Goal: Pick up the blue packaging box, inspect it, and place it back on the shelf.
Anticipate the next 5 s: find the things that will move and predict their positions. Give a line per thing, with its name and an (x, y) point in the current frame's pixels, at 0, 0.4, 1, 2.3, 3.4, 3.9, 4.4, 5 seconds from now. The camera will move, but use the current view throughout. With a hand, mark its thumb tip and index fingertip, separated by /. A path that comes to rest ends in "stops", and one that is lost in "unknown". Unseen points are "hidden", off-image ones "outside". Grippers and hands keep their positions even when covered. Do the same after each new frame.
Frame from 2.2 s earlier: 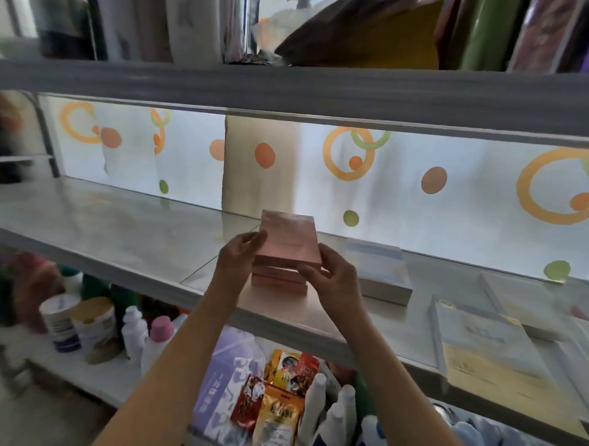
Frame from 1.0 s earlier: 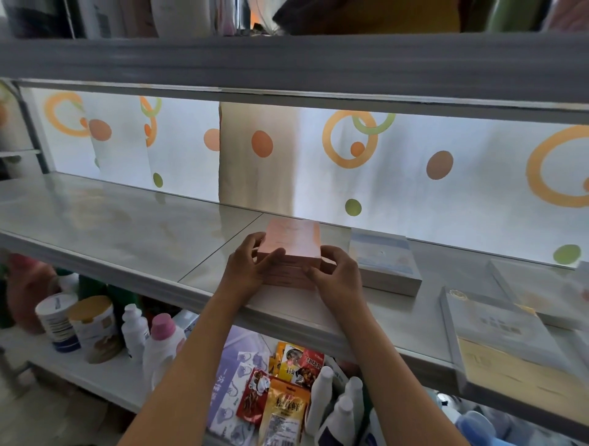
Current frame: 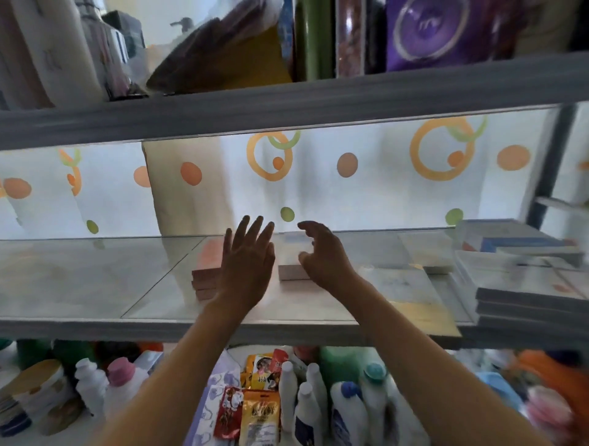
blue and white Romeson box: (504, 235) (504, 235) (516, 238) (435, 234) (375, 235) (378, 231) (372, 232) (356, 236)
left hand: (269, 244)/(271, 223) (417, 238)/(419, 217) (535, 272)/(531, 270) (420, 214)/(387, 185) (340, 249)/(354, 253) (336, 245)/(352, 241) (338, 245)/(335, 239) (381, 247)/(366, 227)
right hand: (303, 253)/(301, 222) (471, 232)/(472, 214) (563, 248)/(580, 264) (491, 184)/(479, 188) (415, 217)/(411, 216) (424, 210)/(411, 206) (418, 210)/(403, 206) (392, 211)/(366, 216)

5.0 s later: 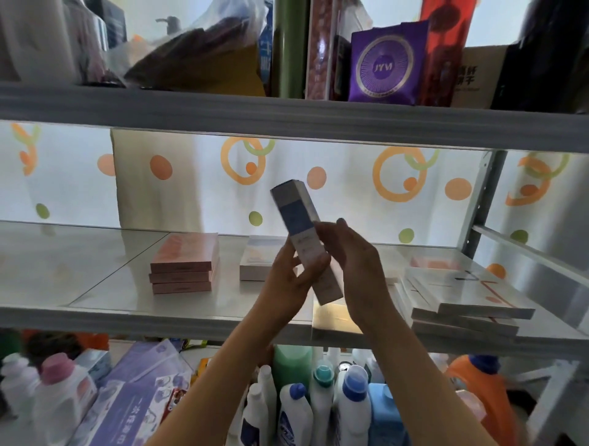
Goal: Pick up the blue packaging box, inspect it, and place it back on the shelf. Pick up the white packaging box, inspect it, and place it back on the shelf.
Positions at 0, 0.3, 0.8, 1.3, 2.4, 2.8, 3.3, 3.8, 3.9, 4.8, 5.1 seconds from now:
blue and white Romeson box: (306, 241) (309, 238) (303, 227) (312, 227) (281, 230) (275, 220) (273, 243) (270, 243) stops
left hand: (326, 252)/(316, 234) (295, 242)/(294, 237) (273, 227)/(280, 217) (281, 228)/(288, 216) (249, 208)/(259, 221) (264, 224)/(262, 223) (254, 250)/(252, 244) (246, 256)/(248, 255) (245, 255)/(246, 252) (371, 244)/(371, 244) (367, 263)/(362, 264)
right hand: (336, 220)/(315, 223) (345, 231)/(333, 228) (336, 247)/(334, 238) (342, 248)/(341, 239) (294, 259)/(300, 233) (288, 231)/(287, 225) (277, 249)/(284, 254) (277, 251)/(285, 249) (276, 252)/(285, 251) (397, 250)/(401, 251) (400, 251)/(404, 252)

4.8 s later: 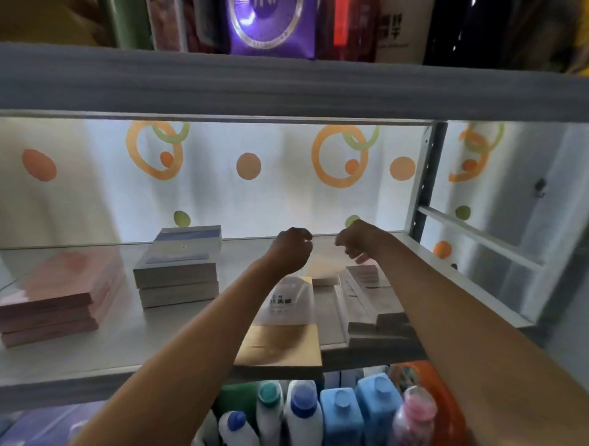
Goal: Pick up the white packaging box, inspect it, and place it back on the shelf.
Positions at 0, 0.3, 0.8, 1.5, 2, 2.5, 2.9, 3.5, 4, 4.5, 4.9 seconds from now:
white Kangaroo Mommy box: (323, 259) (323, 259) (318, 253) (291, 217) (283, 237) (273, 251) (280, 257) (343, 300) (310, 300) (311, 312) (332, 296)
left hand: (306, 242)/(308, 241) (306, 264)/(301, 265) (301, 257)/(301, 253) (272, 255)/(260, 234) (250, 292)/(237, 267) (227, 312)/(215, 281) (214, 338)/(199, 300) (285, 394)/(300, 349) (283, 380)/(253, 325) (282, 381)/(257, 349) (357, 441)/(300, 315)
right hand: (336, 246)/(341, 247) (340, 247)/(346, 246) (337, 259)/(345, 258) (320, 256)/(329, 216) (304, 284)/(328, 243) (309, 282)/(318, 257) (312, 308)/(328, 272) (290, 352)/(298, 313) (366, 291)/(305, 276) (360, 300)/(309, 285) (399, 302)/(325, 287)

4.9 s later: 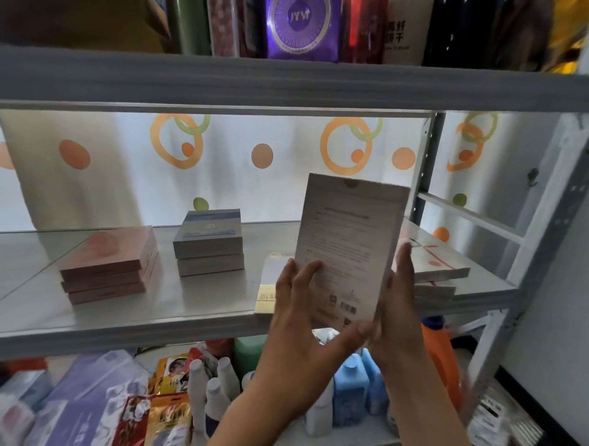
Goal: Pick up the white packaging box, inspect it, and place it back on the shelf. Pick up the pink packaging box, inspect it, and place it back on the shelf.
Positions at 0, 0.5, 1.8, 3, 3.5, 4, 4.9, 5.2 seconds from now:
white Kangaroo Mommy box: (348, 252) (297, 255) (294, 277) stops
pink packaging box: (394, 232) (394, 232) (394, 232) (389, 233) (390, 229) (390, 208) (277, 213) (267, 215)
left hand: (373, 332)/(327, 259) (319, 275)/(325, 291) (268, 255)/(262, 258) (402, 244)/(395, 239) (402, 242)/(395, 237) (398, 225)/(392, 227) (257, 208)/(264, 219) (240, 229)/(251, 226)
right hand: (402, 249)/(343, 245) (327, 281)/(322, 267) (307, 294)/(319, 261) (400, 249)/(414, 250) (392, 246)/(407, 245) (399, 236)/(401, 191) (323, 205)/(301, 158) (296, 177)/(290, 165)

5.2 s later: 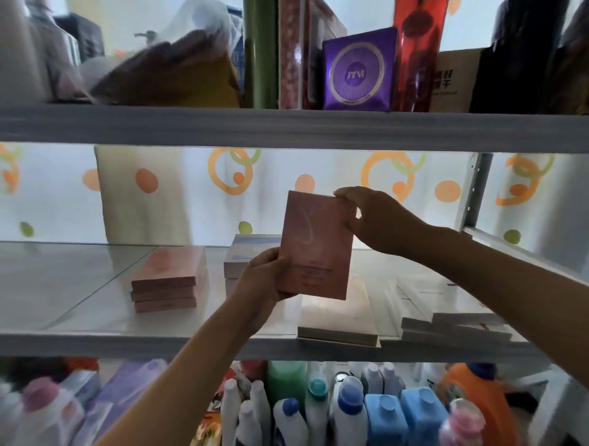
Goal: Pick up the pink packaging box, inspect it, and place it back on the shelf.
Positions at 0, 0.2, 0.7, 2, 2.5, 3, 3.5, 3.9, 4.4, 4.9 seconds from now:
pink packaging box: (317, 245) (314, 247) (318, 243) (298, 250) (250, 240) (170, 244) (159, 248) (163, 255) (168, 257) (168, 257)
left hand: (289, 255)/(299, 253) (284, 259)/(294, 255) (290, 255)/(300, 251) (276, 271)/(264, 256) (292, 293)/(243, 246) (183, 265)/(180, 273) (149, 242)/(142, 260) (150, 252)/(143, 260) (163, 233)/(167, 230) (242, 249)/(238, 243)
right hand: (344, 210)/(338, 198) (338, 214)/(331, 200) (340, 206)/(332, 189) (321, 222)/(332, 211) (273, 215)/(261, 196) (171, 214)/(180, 196) (172, 272)/(170, 260) (180, 275)/(183, 274) (232, 252)/(231, 225) (269, 251)/(280, 237)

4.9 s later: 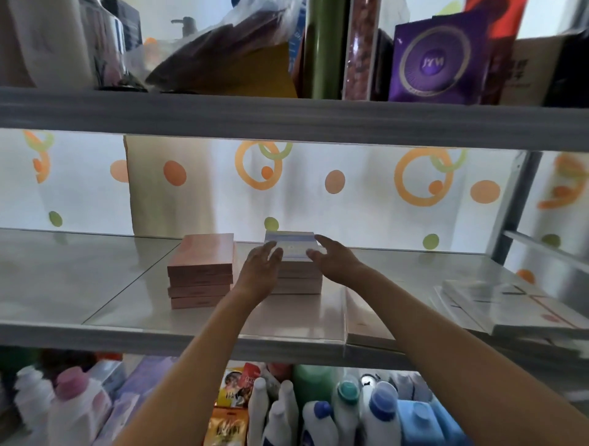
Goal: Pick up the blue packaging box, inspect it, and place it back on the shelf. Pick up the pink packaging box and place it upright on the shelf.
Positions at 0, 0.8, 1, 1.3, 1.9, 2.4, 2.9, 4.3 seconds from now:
blue and white Romeson box: (293, 250) (294, 250) (303, 246) (318, 243) (360, 245) (369, 249) (374, 248) (374, 248)
blue and white packaging box: (296, 285) (295, 283) (302, 279) (320, 274) (362, 267) (368, 266) (379, 270) (379, 270)
pink packaging box: (202, 257) (202, 257) (202, 257) (202, 257) (202, 257) (202, 257) (202, 257) (295, 216)
left hand: (282, 248)/(275, 241) (273, 257)/(271, 263) (284, 255)/(281, 260) (304, 251)/(301, 258) (342, 253)/(341, 261) (337, 253)/(338, 268) (199, 238)/(192, 233) (281, 242)/(287, 231)
right hand: (308, 251)/(317, 236) (312, 269)/(321, 257) (317, 251)/(319, 251) (343, 251)/(345, 252) (385, 256)/(388, 260) (390, 247)/(395, 242) (245, 247)/(250, 256) (316, 236)/(314, 245)

